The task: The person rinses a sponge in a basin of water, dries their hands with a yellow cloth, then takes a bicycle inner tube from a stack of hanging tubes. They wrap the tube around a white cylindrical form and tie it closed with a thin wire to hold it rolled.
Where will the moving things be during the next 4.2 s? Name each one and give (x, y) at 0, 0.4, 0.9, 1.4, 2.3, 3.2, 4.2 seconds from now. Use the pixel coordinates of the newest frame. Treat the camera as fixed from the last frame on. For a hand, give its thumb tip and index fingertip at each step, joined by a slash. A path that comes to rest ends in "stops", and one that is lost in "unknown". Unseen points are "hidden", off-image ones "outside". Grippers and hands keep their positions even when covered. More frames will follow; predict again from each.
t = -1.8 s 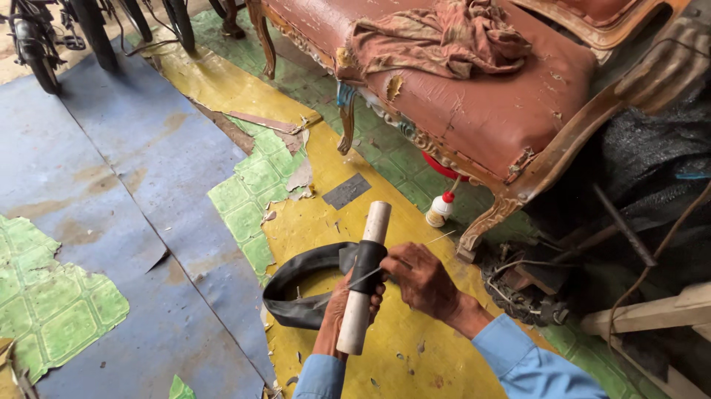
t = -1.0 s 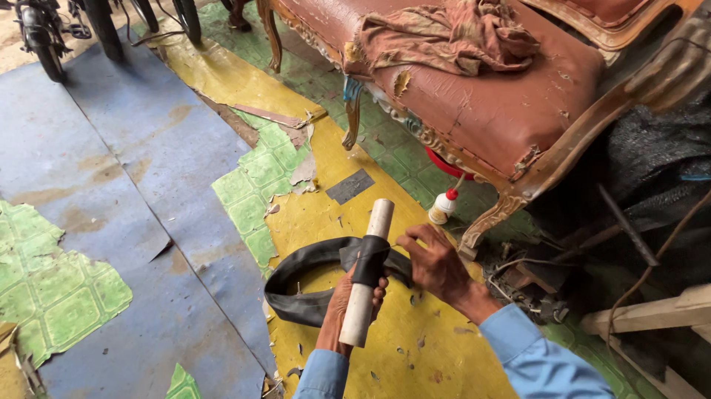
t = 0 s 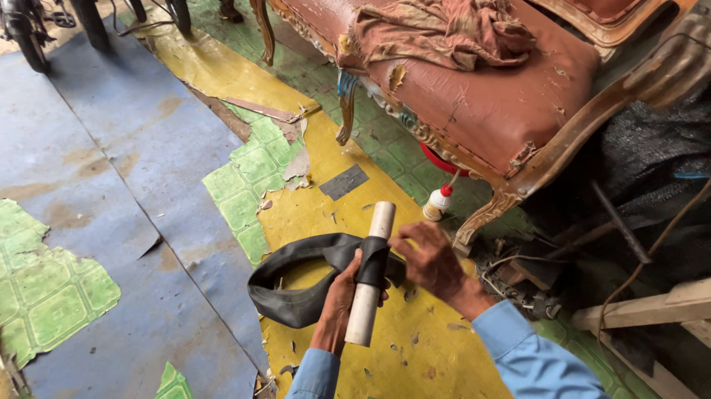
thin metal blade: (411, 242) (407, 245) (388, 261) (404, 246) (403, 247) (394, 256) (395, 269)
right hand: (402, 256)/(388, 248) (398, 260)/(385, 252) (396, 266)/(384, 259) (396, 262)/(385, 253) (394, 259)/(384, 251) (399, 263)/(386, 257) (393, 276)/(379, 264)

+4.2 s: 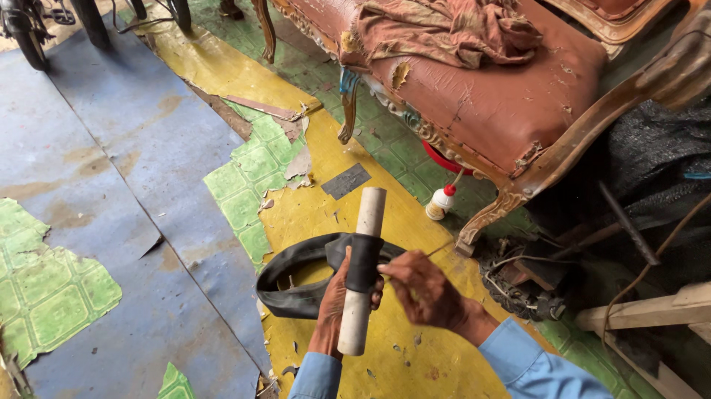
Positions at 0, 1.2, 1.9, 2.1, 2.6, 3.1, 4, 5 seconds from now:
white cylindrical pipe: (362, 270) (364, 275) (365, 275) (367, 275) (370, 274) stops
thin metal blade: (399, 270) (404, 250) (391, 261) (402, 249) (398, 256) (395, 258) (394, 259) (411, 245)
left hand: (346, 250)/(373, 264) (353, 253)/(379, 275) (354, 257)/(380, 274) (357, 256)/(380, 273) (357, 251)/(383, 268) (358, 251)/(383, 266) (363, 253)/(386, 270) (356, 250)/(380, 263)
right hand: (397, 277)/(383, 266) (406, 260)/(391, 254) (404, 262)/(392, 257) (411, 259)/(396, 252) (413, 261)/(400, 253) (413, 263)/(399, 256) (406, 264)/(392, 257) (408, 261)/(393, 255)

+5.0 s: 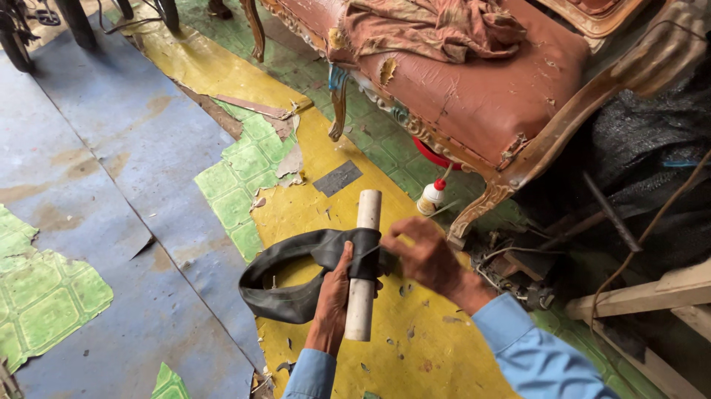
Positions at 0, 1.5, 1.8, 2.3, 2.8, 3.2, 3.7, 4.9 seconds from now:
thin metal blade: (400, 237) (373, 260) (370, 261) (384, 248) (395, 237) (385, 247) (392, 241) (391, 246)

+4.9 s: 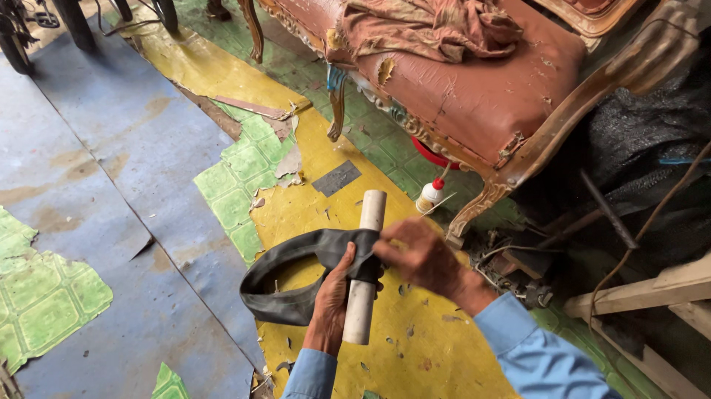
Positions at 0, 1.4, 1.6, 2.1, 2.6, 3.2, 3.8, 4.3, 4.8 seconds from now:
white cylindrical pipe: (364, 267) (353, 265) (352, 266) (350, 268) (349, 270) (356, 265) stops
thin metal blade: (389, 244) (375, 256) (394, 233) (372, 257) (367, 259) (384, 249) (372, 256) (397, 243) (391, 247)
left hand: (349, 245)/(370, 257) (346, 258)/(364, 263) (348, 259)/(367, 265) (349, 264)/(364, 268) (350, 265)/(365, 268) (343, 245)/(367, 259) (343, 246)/(371, 259) (343, 246)/(371, 262) (337, 246)/(367, 261)

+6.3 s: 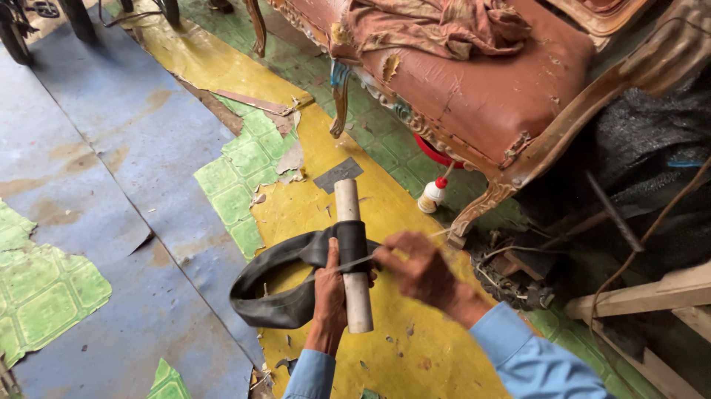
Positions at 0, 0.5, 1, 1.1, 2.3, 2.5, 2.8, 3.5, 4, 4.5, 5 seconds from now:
black rubber inner tube: (299, 247) (298, 247) (300, 245) (300, 246) (307, 244) (308, 243) stops
thin metal blade: (379, 256) (399, 242) (387, 251) (404, 234) (401, 235) (388, 248) (372, 256) (383, 245) (373, 260) (385, 240) (373, 258)
left hand: (331, 241)/(364, 255) (334, 243)/(366, 258) (340, 244)/(371, 263) (342, 245)/(372, 264) (341, 243)/(371, 254) (342, 246)/(368, 252) (344, 251)/(366, 257) (346, 255)/(366, 261) stops
right hand: (395, 260)/(381, 251) (394, 257)/(379, 248) (394, 253)/(381, 245) (395, 250)/(382, 242) (395, 245)/(386, 237) (391, 247)/(382, 240) (388, 254)/(378, 249) (393, 252)/(380, 245) stops

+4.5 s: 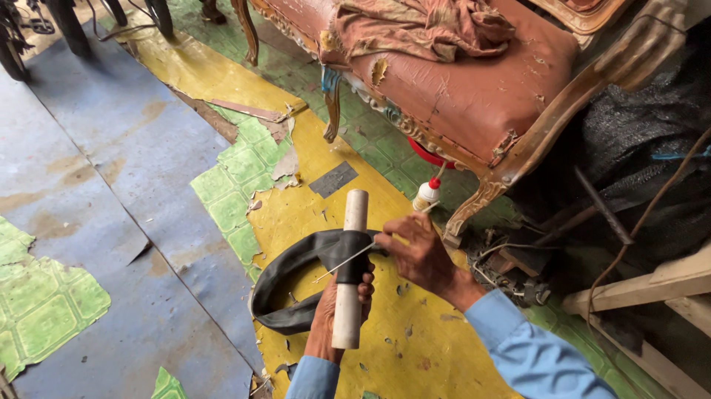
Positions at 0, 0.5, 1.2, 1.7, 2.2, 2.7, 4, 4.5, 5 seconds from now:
thin metal blade: (379, 241) (367, 259) (389, 235) (391, 240) (379, 253) (396, 237) (369, 262) (384, 242) (370, 256)
left hand: (346, 263)/(365, 266) (345, 261)/(364, 268) (344, 249)/(370, 260) (345, 247)/(372, 260) (343, 248)/(371, 263) (342, 248)/(368, 272) (330, 246)/(361, 256) (339, 247)/(364, 257) (341, 250)/(365, 261)

